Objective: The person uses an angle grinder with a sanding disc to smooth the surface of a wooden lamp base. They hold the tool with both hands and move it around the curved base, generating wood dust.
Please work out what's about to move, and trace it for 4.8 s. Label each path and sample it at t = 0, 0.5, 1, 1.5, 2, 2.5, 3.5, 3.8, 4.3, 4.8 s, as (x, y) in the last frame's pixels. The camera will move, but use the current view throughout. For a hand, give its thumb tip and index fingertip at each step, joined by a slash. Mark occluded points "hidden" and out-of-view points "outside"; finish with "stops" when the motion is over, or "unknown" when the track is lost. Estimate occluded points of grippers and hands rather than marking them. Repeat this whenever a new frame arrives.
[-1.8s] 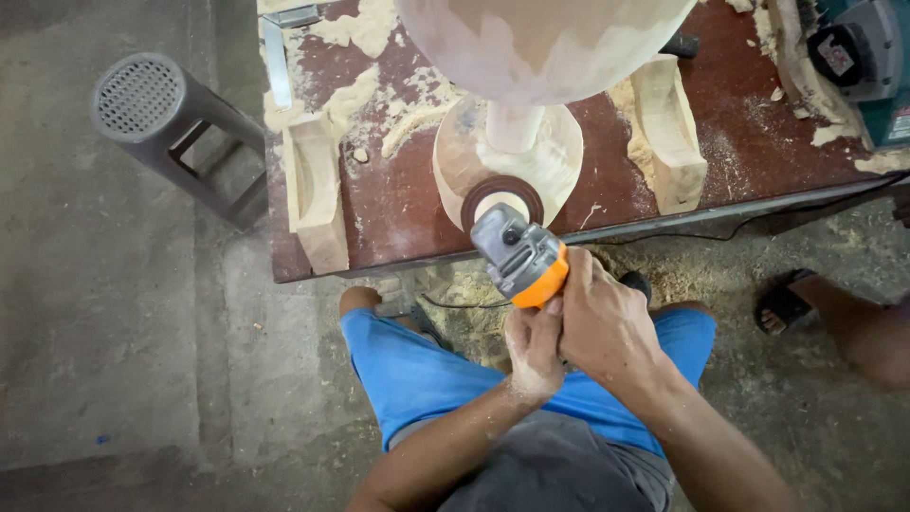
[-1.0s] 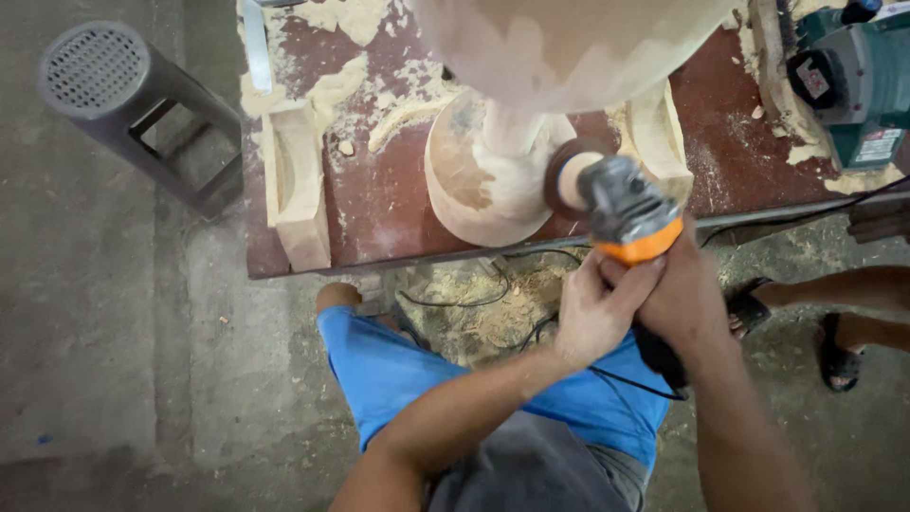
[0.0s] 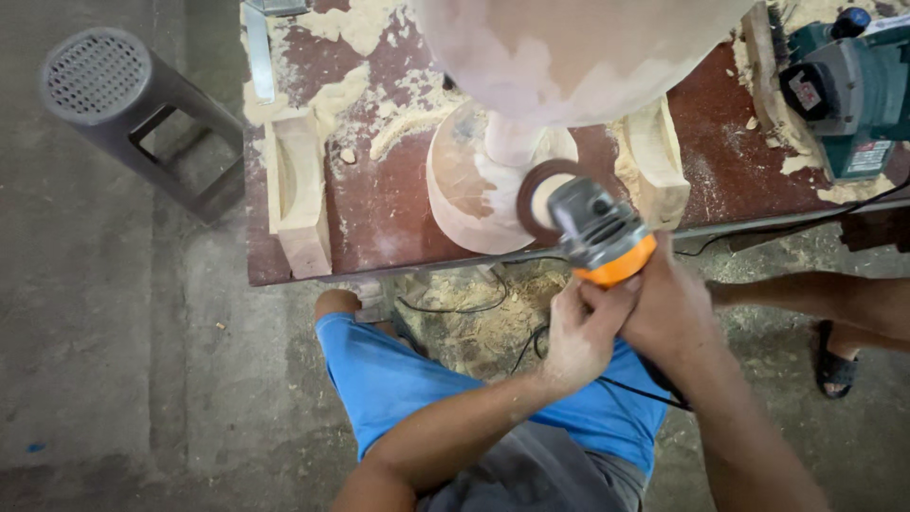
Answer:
orange and black angle grinder: (613, 256) (594, 262) (580, 239) (687, 291) (651, 348) (655, 351) (660, 333) (642, 299) (600, 256) (617, 235)
goblet-shaped wooden lamp base: (537, 85) (537, 85) (537, 85) (537, 85) (464, 40) (480, 45) (544, 94) stops
left hand: (630, 285)/(626, 282) (616, 296)/(621, 302) (595, 272)/(609, 284) (578, 201)/(555, 178) (529, 103)/(504, 91) (508, 151)/(514, 112) (581, 379)/(586, 362) (654, 339)/(663, 309) (610, 289)/(611, 265) (638, 272)/(612, 244)
right hand: (583, 286)/(643, 241) (574, 294)/(608, 252) (556, 283)/(583, 243) (664, 284)/(666, 262) (640, 347)/(629, 330) (644, 351)/(626, 337) (648, 317)/(642, 299) (612, 319)/(646, 278) (567, 281)/(581, 239) (576, 264)/(596, 234)

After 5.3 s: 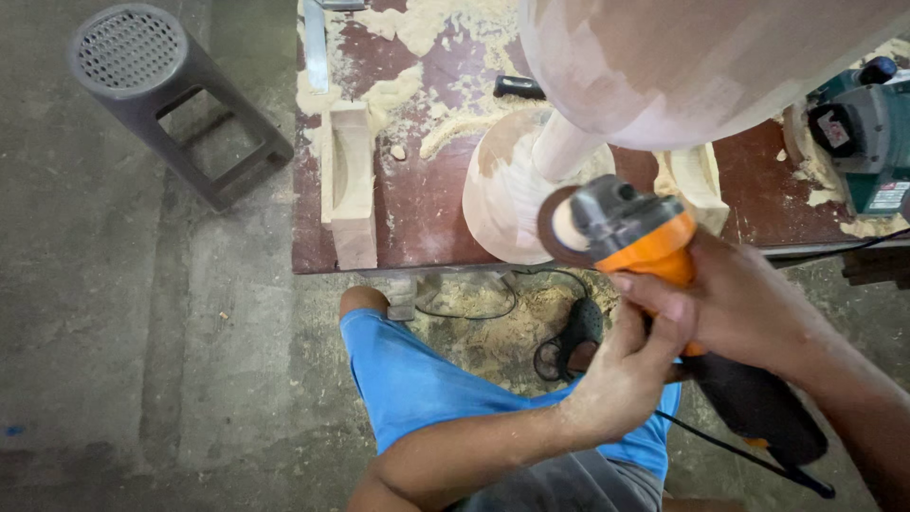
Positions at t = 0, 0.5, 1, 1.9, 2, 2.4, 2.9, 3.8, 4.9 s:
orange and black angle grinder: (660, 256) (614, 238) (698, 226) (604, 231) (624, 237) (701, 258) (605, 247) (654, 270) (637, 236)
left hand: (677, 312)/(657, 281) (637, 279)/(622, 242) (720, 261)/(690, 247) (620, 275)/(611, 246) (644, 279)/(621, 249) (734, 299)/(691, 273) (620, 294)/(627, 263) (681, 330)/(664, 289) (676, 288)/(634, 248)
right hand: (617, 283)/(628, 255) (565, 274)/(582, 229) (652, 243)/(677, 239) (557, 258)/(581, 228) (576, 261)/(599, 237) (658, 265)/(672, 254) (576, 276)/(595, 232) (616, 290)/(649, 268) (601, 266)/(609, 224)

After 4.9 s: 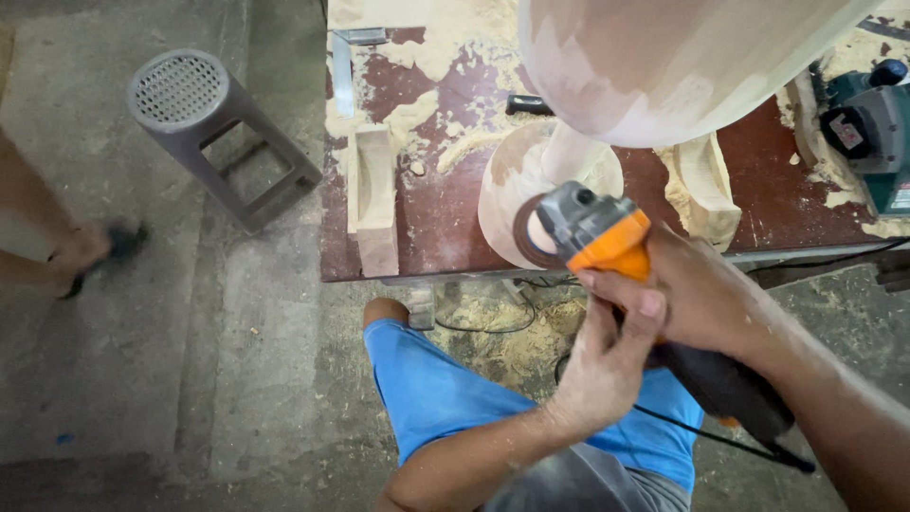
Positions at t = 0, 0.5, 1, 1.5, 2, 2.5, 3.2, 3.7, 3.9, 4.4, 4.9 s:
orange and black angle grinder: (620, 253) (668, 246) (628, 274) (622, 272) (646, 289) (583, 252) (661, 290) (655, 291) (697, 276) (616, 261) (696, 263)
left hand: (656, 302)/(620, 265) (703, 294)/(667, 268) (663, 320)/(655, 289) (637, 313)/(631, 287) (673, 336)/(654, 298) (605, 288)/(618, 278) (700, 334)/(688, 292) (686, 327)/(689, 308) (736, 309)/(707, 274) (656, 297)/(643, 273) (747, 306)/(722, 280)
right hand: (586, 282)/(595, 243) (634, 266)/(647, 248) (591, 298)/(611, 262) (580, 294)/(616, 261) (609, 305)/(638, 267) (550, 277)/(572, 261) (627, 309)/(665, 283) (623, 310)/(677, 287) (658, 295)/(708, 275) (592, 293)/(613, 253) (661, 279)/(696, 260)

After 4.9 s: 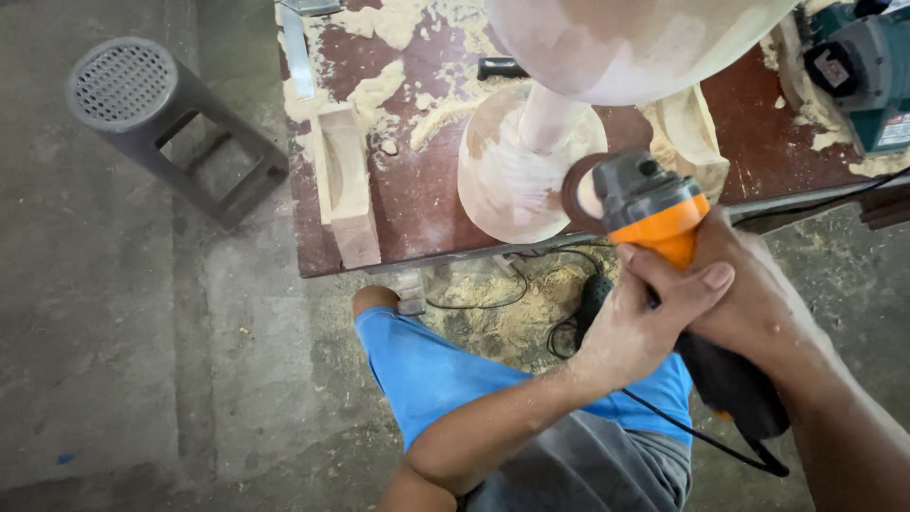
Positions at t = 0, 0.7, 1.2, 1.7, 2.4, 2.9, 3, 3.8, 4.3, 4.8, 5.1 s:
orange and black angle grinder: (664, 235) (625, 213) (597, 259) (619, 267) (543, 269) (618, 276) (630, 273) (575, 281) (639, 274) (572, 258) (653, 245)
left hand: (714, 279)/(693, 250) (681, 256)/(665, 242) (632, 292)/(630, 287) (634, 303)/(631, 288) (548, 299)/(549, 269) (634, 305)/(640, 281) (656, 301)/(661, 282) (575, 311)/(589, 280) (644, 302)/(648, 307) (571, 285)/(587, 260) (667, 268)/(680, 261)
right hand: (629, 255)/(668, 230) (589, 249)/(595, 224) (572, 293)/(621, 254) (594, 291)/(638, 256) (560, 299)/(579, 272) (595, 303)/(642, 270) (603, 299)/(656, 272) (585, 305)/(610, 279) (618, 295)/(658, 279) (588, 290)/(613, 260) (635, 273)/(677, 249)

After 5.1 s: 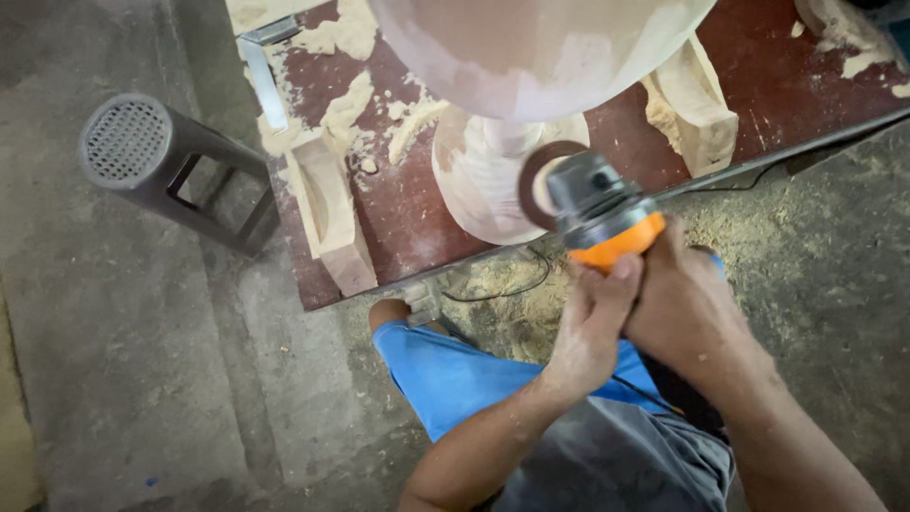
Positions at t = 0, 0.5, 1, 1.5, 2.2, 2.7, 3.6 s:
orange and black angle grinder: (616, 239) (549, 287) (584, 303) (606, 277) (610, 255) (517, 294) (633, 251)
left hand: (627, 266)/(648, 252) (551, 310)/(568, 273) (592, 328)/(614, 307) (614, 302)/(626, 280) (616, 281)/(635, 261) (511, 328)/(536, 279) (632, 276)/(630, 248)
right hand: (600, 272)/(649, 235) (566, 316)/(583, 274) (568, 327)/(616, 278) (584, 301)/(634, 271) (608, 284)/(648, 253) (538, 318)/(554, 276) (592, 271)/(642, 254)

